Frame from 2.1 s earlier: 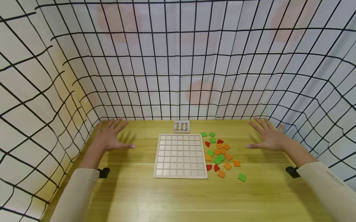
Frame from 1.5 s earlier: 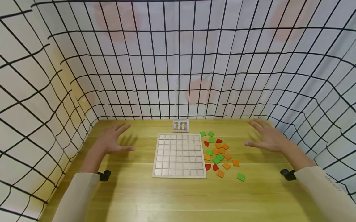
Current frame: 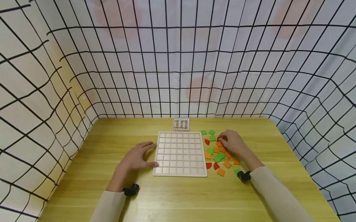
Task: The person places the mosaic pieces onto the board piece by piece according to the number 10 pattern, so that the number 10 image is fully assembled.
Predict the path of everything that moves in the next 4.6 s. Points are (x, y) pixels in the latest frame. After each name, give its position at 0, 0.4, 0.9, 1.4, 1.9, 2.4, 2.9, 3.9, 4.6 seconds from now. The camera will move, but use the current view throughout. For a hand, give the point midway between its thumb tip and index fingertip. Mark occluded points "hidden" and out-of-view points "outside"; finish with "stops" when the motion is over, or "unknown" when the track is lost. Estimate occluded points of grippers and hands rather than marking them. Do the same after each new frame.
red quarter-circle tile: (219, 139) (221, 137) (223, 137) (222, 136) (213, 136) (197, 137) (193, 139) stops
right hand: (221, 139) (221, 137) (224, 139) (223, 138) (214, 137) (199, 138) (194, 140) (196, 139) (223, 139)

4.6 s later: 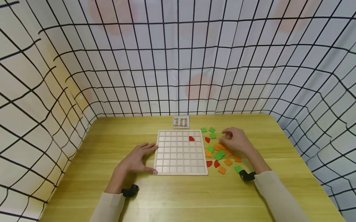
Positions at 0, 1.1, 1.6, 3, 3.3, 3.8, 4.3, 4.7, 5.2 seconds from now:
orange square tile: hidden (228, 141) (230, 141) (205, 135) (194, 136) (186, 138) stops
right hand: (223, 136) (232, 143) (232, 142) (207, 136) (197, 136) (189, 138) (189, 138) (189, 138) (200, 137)

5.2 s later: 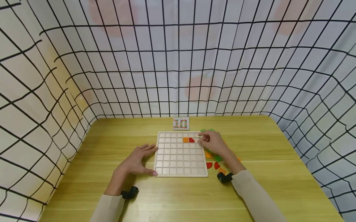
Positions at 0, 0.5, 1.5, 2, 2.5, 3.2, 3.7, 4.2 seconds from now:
red quarter-circle tile: (207, 141) (207, 141) (207, 142) (208, 143) (206, 142) (192, 138) (180, 139) (180, 140)
right hand: (200, 138) (208, 140) (209, 142) (209, 142) (208, 142) (194, 139) (183, 140) (183, 140)

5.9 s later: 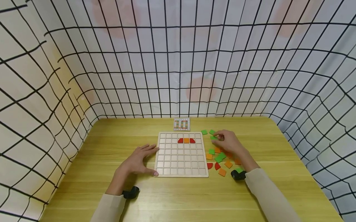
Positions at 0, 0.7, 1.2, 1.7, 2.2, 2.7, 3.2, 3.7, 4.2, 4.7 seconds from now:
green square tile: (214, 138) (213, 140) (213, 141) (210, 141) (199, 143) (193, 145) stops
right hand: (215, 138) (217, 141) (217, 141) (213, 142) (202, 144) (196, 146) (196, 146) (202, 144) (211, 135) (214, 133)

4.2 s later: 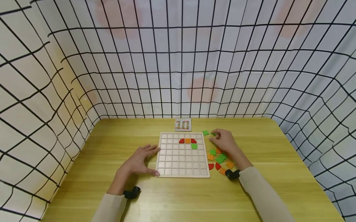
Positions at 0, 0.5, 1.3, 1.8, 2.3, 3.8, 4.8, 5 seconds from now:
green square tile: (214, 133) (213, 133) (214, 135) (212, 137) (196, 142) (181, 146) stops
right hand: (213, 136) (216, 134) (217, 136) (214, 138) (199, 143) (190, 145) (225, 146) (228, 147)

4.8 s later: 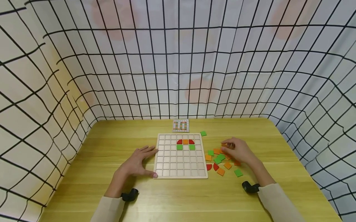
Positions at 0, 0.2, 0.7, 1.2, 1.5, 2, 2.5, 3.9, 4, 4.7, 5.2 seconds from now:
orange square tile: (224, 145) (224, 145) (226, 146) (227, 146) (225, 145) (216, 147) (202, 149) (193, 153) stops
right hand: (223, 146) (226, 147) (228, 146) (229, 146) (227, 145) (218, 147) (205, 150) (198, 151) (200, 151) (223, 153) (234, 159)

